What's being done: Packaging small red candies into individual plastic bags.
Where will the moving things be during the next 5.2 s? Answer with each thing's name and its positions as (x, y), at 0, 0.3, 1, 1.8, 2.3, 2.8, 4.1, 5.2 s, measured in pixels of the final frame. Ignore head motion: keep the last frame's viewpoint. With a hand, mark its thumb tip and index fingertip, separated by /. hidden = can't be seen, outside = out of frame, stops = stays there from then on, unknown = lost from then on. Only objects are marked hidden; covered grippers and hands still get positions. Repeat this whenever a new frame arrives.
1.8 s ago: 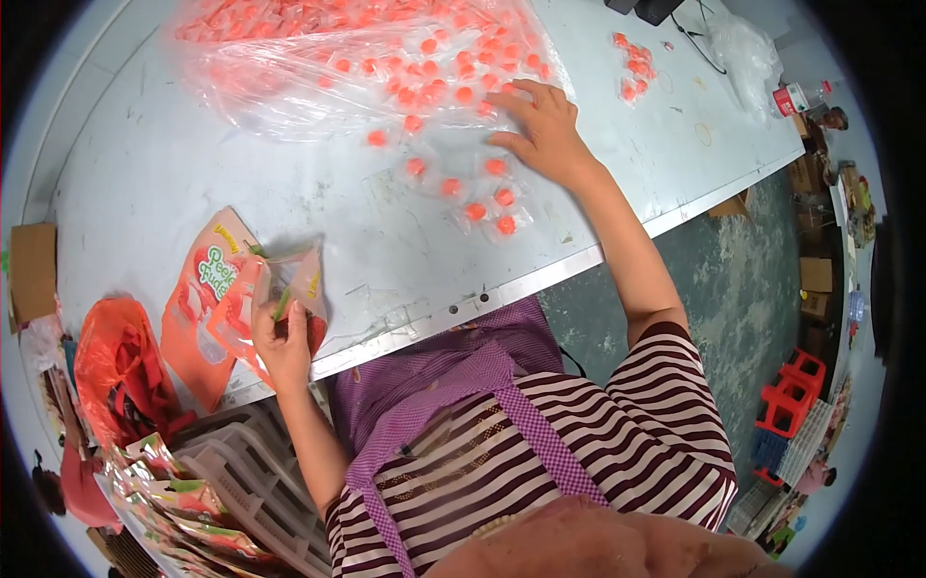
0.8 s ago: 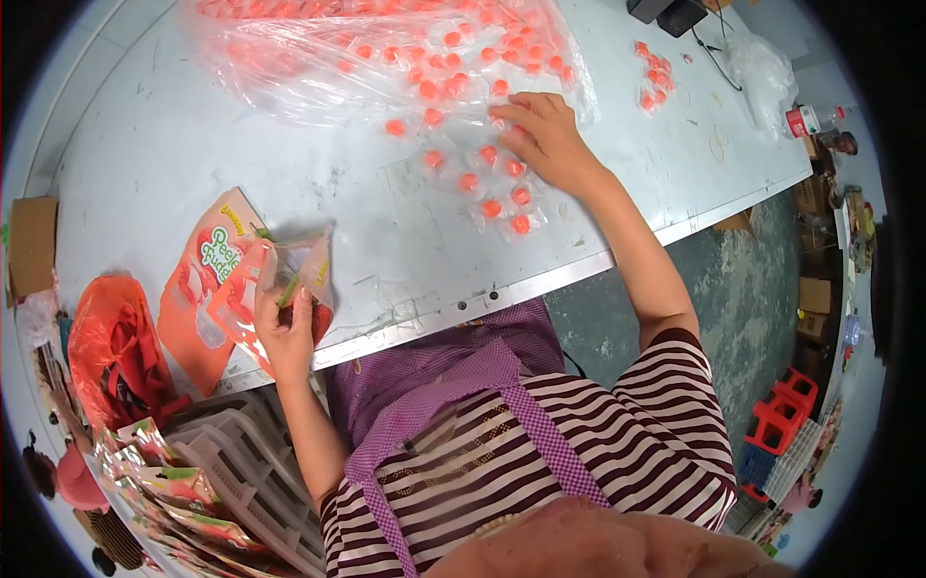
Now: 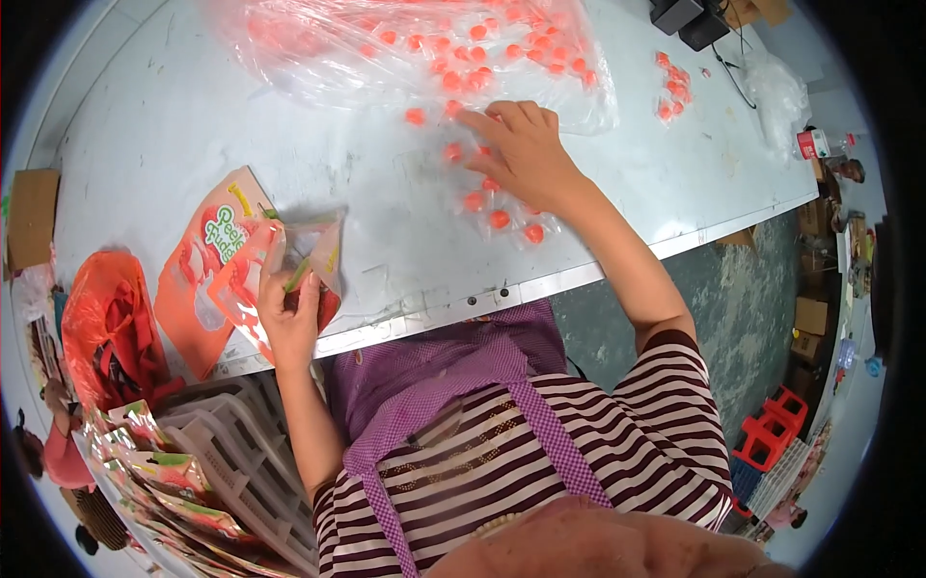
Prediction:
right hand: (475, 159)/(468, 118) (466, 165)/(460, 129) (450, 165)/(435, 142) (479, 121)/(476, 87) (489, 147)/(478, 129) (467, 119)/(458, 98) (475, 135)/(463, 115) (464, 128)/(462, 107)

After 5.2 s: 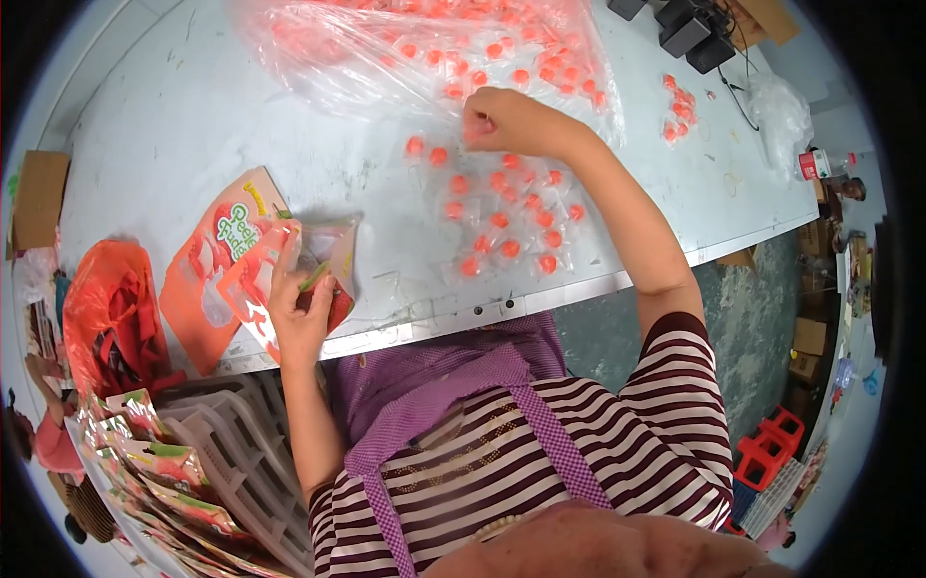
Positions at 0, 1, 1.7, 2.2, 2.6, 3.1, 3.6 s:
orange printed candy pouch: (285, 276) (285, 277) (313, 258) (345, 243) (348, 237) (348, 234) (363, 242)
bunch of wrapped red candies: (475, 207) (466, 223) (459, 219) (430, 165) (415, 187) (404, 208) (409, 240)
left hand: (325, 279)/(315, 275) (326, 276)/(313, 273) (371, 265)/(363, 256) (410, 250)/(406, 242) (405, 238)/(407, 225) (401, 240)/(404, 227) (396, 262)/(393, 260)
right hand: (476, 141)/(475, 121) (465, 271)/(425, 208) (452, 224)/(454, 216) (409, 113)/(428, 112) (410, 176)/(405, 154) (422, 195)/(410, 185) (425, 273)/(411, 240)

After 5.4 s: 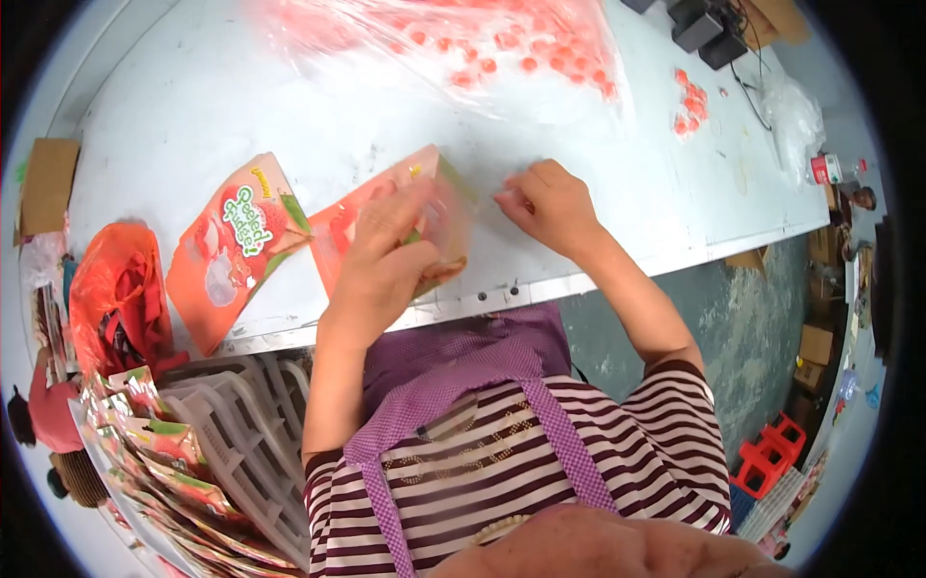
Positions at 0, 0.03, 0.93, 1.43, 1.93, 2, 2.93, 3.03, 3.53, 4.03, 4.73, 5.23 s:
orange printed candy pouch: (388, 228) (385, 228) (374, 227) (369, 233) (363, 235) (358, 236) (382, 286) (393, 268) (376, 274) (315, 244) (302, 278) (313, 322)
bunch of wrapped red candies: (518, 199) (520, 194) (445, 203) (426, 210) (405, 221) (403, 223) hidden hidden hidden hidden hidden hidden
left hand: (433, 262)/(427, 257) (434, 261)/(429, 255) (424, 237)/(425, 237) (408, 237)/(411, 235) (400, 251)/(395, 255) (393, 250)/(390, 256) (444, 337)/(439, 330) (437, 338)/(431, 330) (386, 291)/(383, 242) (304, 302)/(302, 284) (288, 300)/(273, 284) (326, 329)/(296, 320)
right hand: (499, 200)/(506, 179) (501, 193)/(510, 176) (435, 178)/(436, 177) (428, 187)/(424, 190) (423, 275)/(390, 187) (435, 267)/(405, 177) (450, 346)/(435, 325) (450, 341)/(428, 318) (416, 311)/(393, 271) (355, 230)/(344, 202) (348, 217)/(342, 202) (345, 287)/(325, 283)

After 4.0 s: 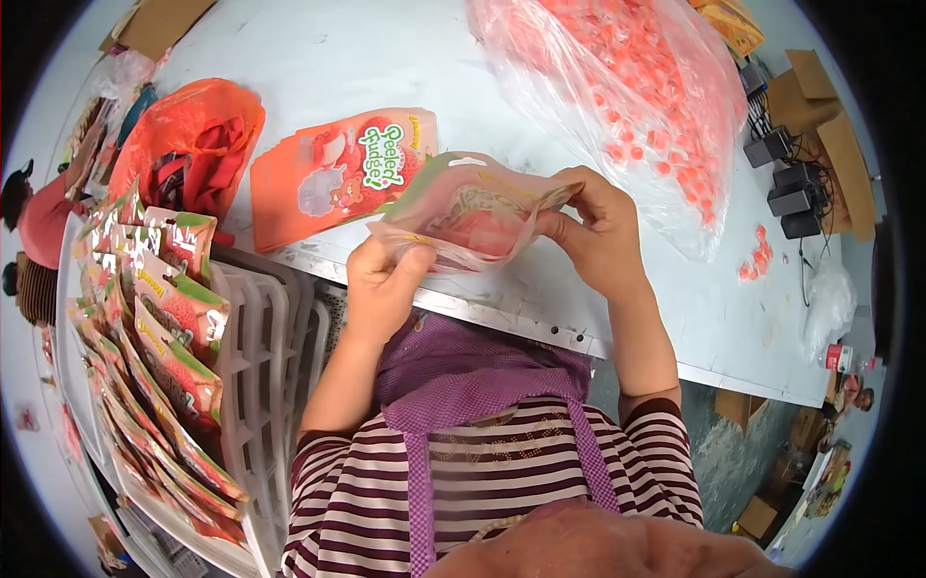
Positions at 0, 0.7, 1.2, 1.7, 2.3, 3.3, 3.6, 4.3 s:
orange printed candy pouch: (475, 214) (451, 234) (457, 275) (460, 312) (156, 410) (200, 511) (188, 494) (188, 491)
left hand: (426, 256)/(428, 240) (426, 245)/(419, 223) (455, 288)/(448, 264) (443, 334)/(434, 316) (218, 466)/(217, 431) (182, 536)/(178, 518) (176, 515)/(188, 487) (192, 517)/(202, 514)
right hand: (522, 223)/(528, 197) (517, 210)/(525, 196) (504, 261)/(503, 248) (514, 279)/(512, 278) (548, 137)/(535, 121) (484, 150)/(475, 139) (479, 162)/(472, 151) (482, 166)/(474, 157)

